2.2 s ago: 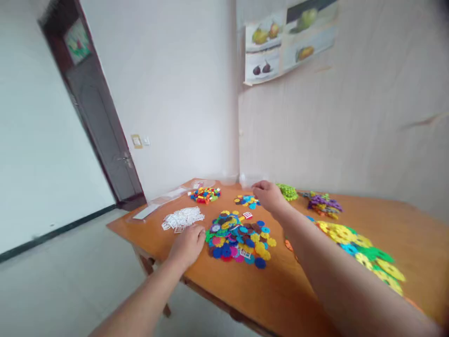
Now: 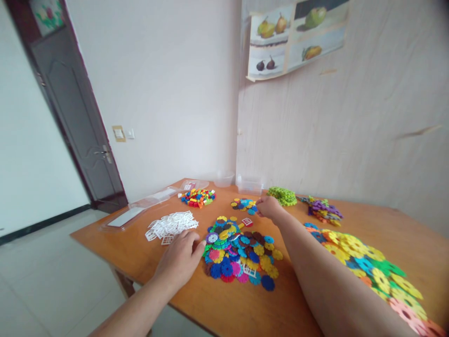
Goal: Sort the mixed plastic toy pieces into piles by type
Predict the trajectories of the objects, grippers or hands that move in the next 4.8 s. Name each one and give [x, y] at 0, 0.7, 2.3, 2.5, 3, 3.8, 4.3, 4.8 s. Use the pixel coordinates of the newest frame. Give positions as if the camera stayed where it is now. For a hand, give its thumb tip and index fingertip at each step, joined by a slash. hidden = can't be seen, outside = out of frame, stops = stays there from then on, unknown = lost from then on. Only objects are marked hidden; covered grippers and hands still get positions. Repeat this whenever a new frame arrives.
large red flower disc: [248, 223] [248, 223] [248, 223] [248, 223] [245, 220] [268, 212] [339, 231] [335, 241]
left hand: [202, 242]/[200, 248] [202, 242]/[200, 248] [187, 244]/[192, 241] [188, 243]/[192, 241] [189, 243]/[192, 242] [191, 242]/[192, 241] stops
right hand: [255, 210]/[254, 210] [248, 225]/[249, 221] [234, 211]/[233, 209] [250, 217]/[250, 216] [244, 222]/[249, 222] [269, 211]/[268, 212] [337, 223]/[341, 231] [320, 238]/[318, 226]

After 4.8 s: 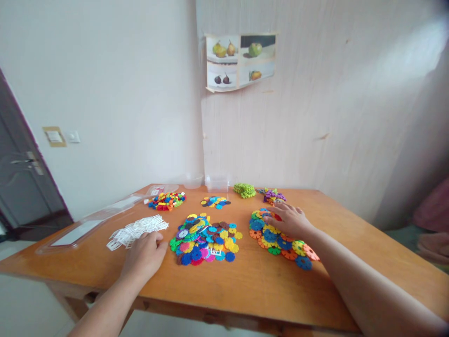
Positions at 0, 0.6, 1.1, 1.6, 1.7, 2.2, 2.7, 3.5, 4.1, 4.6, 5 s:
large red flower disc: [276, 217] hidden hidden hidden hidden hidden [285, 222] stops
white lattice piece: hidden hidden hidden hidden hidden [204, 229] [204, 229] [201, 227] [198, 220] [177, 222] hidden
left hand: [161, 241]/[161, 242] [161, 242]/[161, 242] [161, 241]/[161, 242] [162, 242]/[162, 242] [162, 242]/[162, 242] [162, 242]/[162, 242] [163, 243]/[163, 243] [163, 244]/[164, 243] [158, 243]/[161, 242] [133, 243]/[128, 233] [134, 243]/[127, 232]
right hand: [267, 217]/[268, 209] [276, 214]/[274, 208] [271, 213]/[269, 214] [284, 212]/[277, 207] [285, 212]/[277, 207] [279, 210]/[273, 204] [236, 227]/[230, 226] [210, 225]/[209, 230] [204, 220]/[203, 223] [182, 221]/[181, 222] unknown

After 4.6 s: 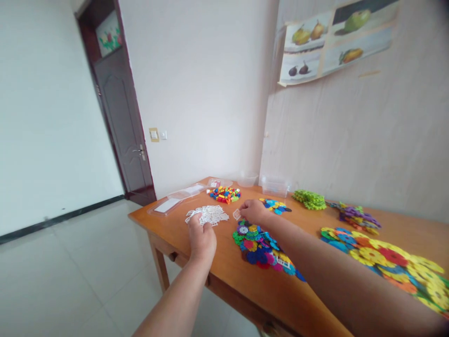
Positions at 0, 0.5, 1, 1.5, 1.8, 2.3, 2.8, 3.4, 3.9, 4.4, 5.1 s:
small dark blue disc: hidden hidden hidden [282, 246] [283, 229] [280, 210] hidden hidden hidden hidden hidden
small brown flower disc: hidden hidden hidden hidden hidden hidden [286, 232] [285, 233] [286, 217] hidden hidden
left hand: [204, 223]/[200, 214] [205, 223]/[199, 212] [207, 221]/[201, 211] [209, 220]/[206, 212] [210, 220]/[203, 211] stops

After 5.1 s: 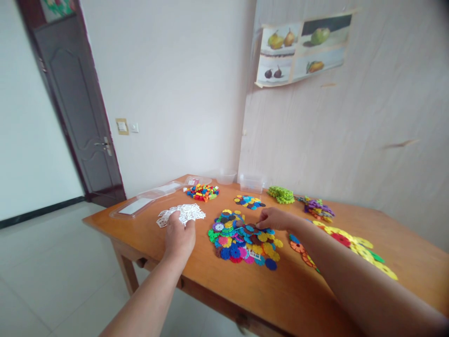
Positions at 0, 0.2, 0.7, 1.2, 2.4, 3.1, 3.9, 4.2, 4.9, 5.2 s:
small dark flower disc: [257, 227] [259, 225] [259, 207] hidden hidden hidden hidden hidden hidden hidden
right hand: [259, 228]/[263, 226] [258, 224]/[264, 223] [256, 201]/[256, 204] [255, 217]/[256, 216] [256, 201]/[256, 203] [257, 221]/[263, 222] [244, 211]/[245, 209] [221, 195]/[222, 196] [202, 182]/[204, 182] [212, 185]/[212, 185]

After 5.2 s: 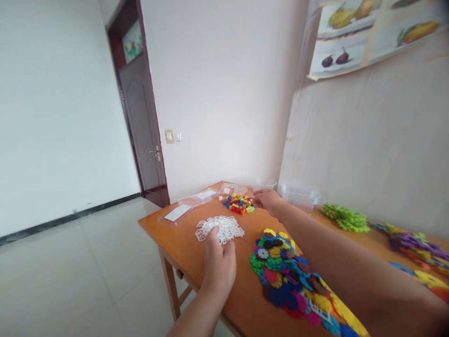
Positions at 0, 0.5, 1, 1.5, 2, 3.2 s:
left hand: [227, 242]/[218, 227] [226, 237]/[218, 224] [226, 236]/[220, 224] [224, 236]/[217, 224] [223, 236]/[217, 224] [232, 240]/[230, 228]
right hand: [251, 196]/[252, 196] [319, 244]/[316, 242] [370, 299]/[366, 303] [367, 298]/[362, 303] [364, 304]/[357, 309] outside

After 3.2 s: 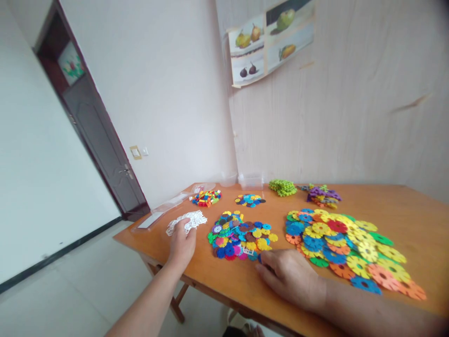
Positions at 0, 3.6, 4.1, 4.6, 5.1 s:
yellow flower disc: hidden [227, 214] [229, 214] [233, 206] [262, 226]
left hand: [192, 228]/[190, 220] [228, 209]/[224, 211] [229, 213]/[225, 213] [231, 205]/[231, 203] [262, 223]/[260, 221]

